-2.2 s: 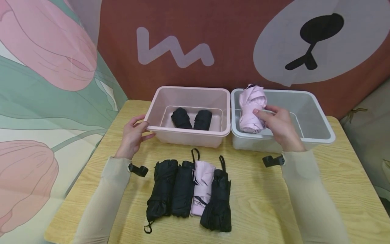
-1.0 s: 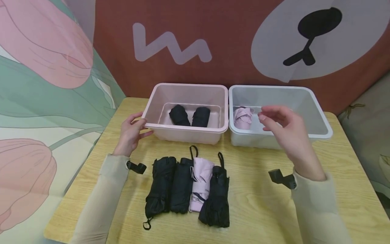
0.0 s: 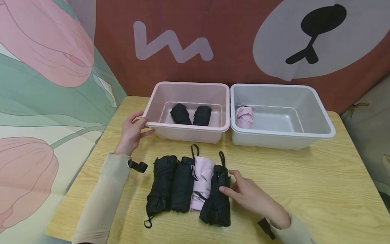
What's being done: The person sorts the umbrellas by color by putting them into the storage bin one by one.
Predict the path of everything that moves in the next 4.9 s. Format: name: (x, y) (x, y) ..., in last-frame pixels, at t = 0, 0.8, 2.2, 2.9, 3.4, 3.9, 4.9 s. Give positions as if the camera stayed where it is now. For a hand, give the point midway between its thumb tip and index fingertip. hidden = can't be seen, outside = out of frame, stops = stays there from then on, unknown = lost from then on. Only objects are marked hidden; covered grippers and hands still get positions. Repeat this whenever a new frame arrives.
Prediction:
folded black umbrella: (218, 197) (217, 196) (223, 193) (227, 185) (232, 163) (237, 133) (228, 102)
right hand: (226, 180) (220, 187) (227, 184) (229, 177) (235, 162) (240, 133) (231, 104)

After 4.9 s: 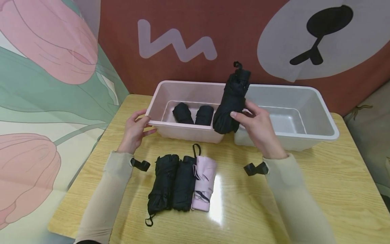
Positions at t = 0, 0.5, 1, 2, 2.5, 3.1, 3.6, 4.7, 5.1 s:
folded black umbrella: (232, 102) (228, 101) (224, 102) (217, 115) stops
right hand: (235, 105) (232, 103) (230, 101) (235, 108) (230, 134) (210, 168) (203, 173) (209, 174) (210, 173)

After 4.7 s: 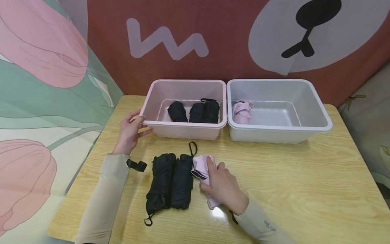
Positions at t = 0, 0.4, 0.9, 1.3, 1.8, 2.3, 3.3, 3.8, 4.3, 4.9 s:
folded pink umbrella with black lining: (205, 178) (206, 178) (212, 176) (220, 171) (229, 164) (253, 146) (298, 106) (293, 98) (291, 96) (284, 97)
right hand: (206, 171) (207, 171) (213, 166) (222, 161) (233, 154) (255, 142) (305, 103) (296, 94) (293, 92) (285, 96)

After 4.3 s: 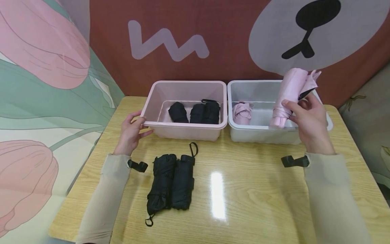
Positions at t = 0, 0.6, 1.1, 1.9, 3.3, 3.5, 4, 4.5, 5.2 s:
folded pink umbrella with black lining: (291, 97) (284, 97) (283, 98) (282, 101) (262, 113) stops
right hand: (293, 93) (286, 97) (285, 96) (286, 99) (250, 119) (228, 133) (191, 165) (184, 171) (186, 173)

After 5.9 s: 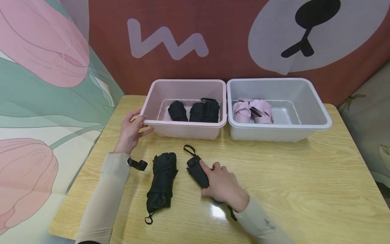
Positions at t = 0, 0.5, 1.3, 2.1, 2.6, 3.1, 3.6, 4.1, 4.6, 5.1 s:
slim folded black umbrella: (202, 176) (212, 179) (213, 178) (215, 172) (222, 162) (234, 148) (248, 123) (245, 100) (225, 90) (210, 93)
right hand: (202, 176) (216, 180) (219, 180) (219, 174) (226, 164) (238, 150) (250, 127) (247, 103) (231, 92) (217, 93)

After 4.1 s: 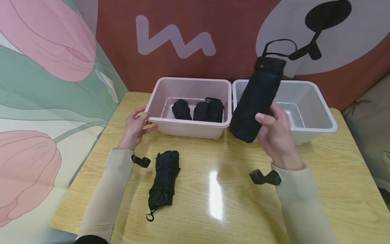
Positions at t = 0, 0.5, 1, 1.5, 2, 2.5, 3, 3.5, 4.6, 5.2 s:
slim folded black umbrella: (257, 100) (236, 90) (219, 92) (214, 93) (209, 95) (189, 109) stops
strapped folded black umbrella: (165, 180) (165, 180) (165, 180) (165, 180) (165, 180) (165, 180) (165, 180) (165, 180) (164, 179) (171, 183)
right hand: (256, 104) (239, 92) (224, 93) (218, 92) (214, 95) (211, 101) (207, 107) (190, 130) (167, 185) (168, 183)

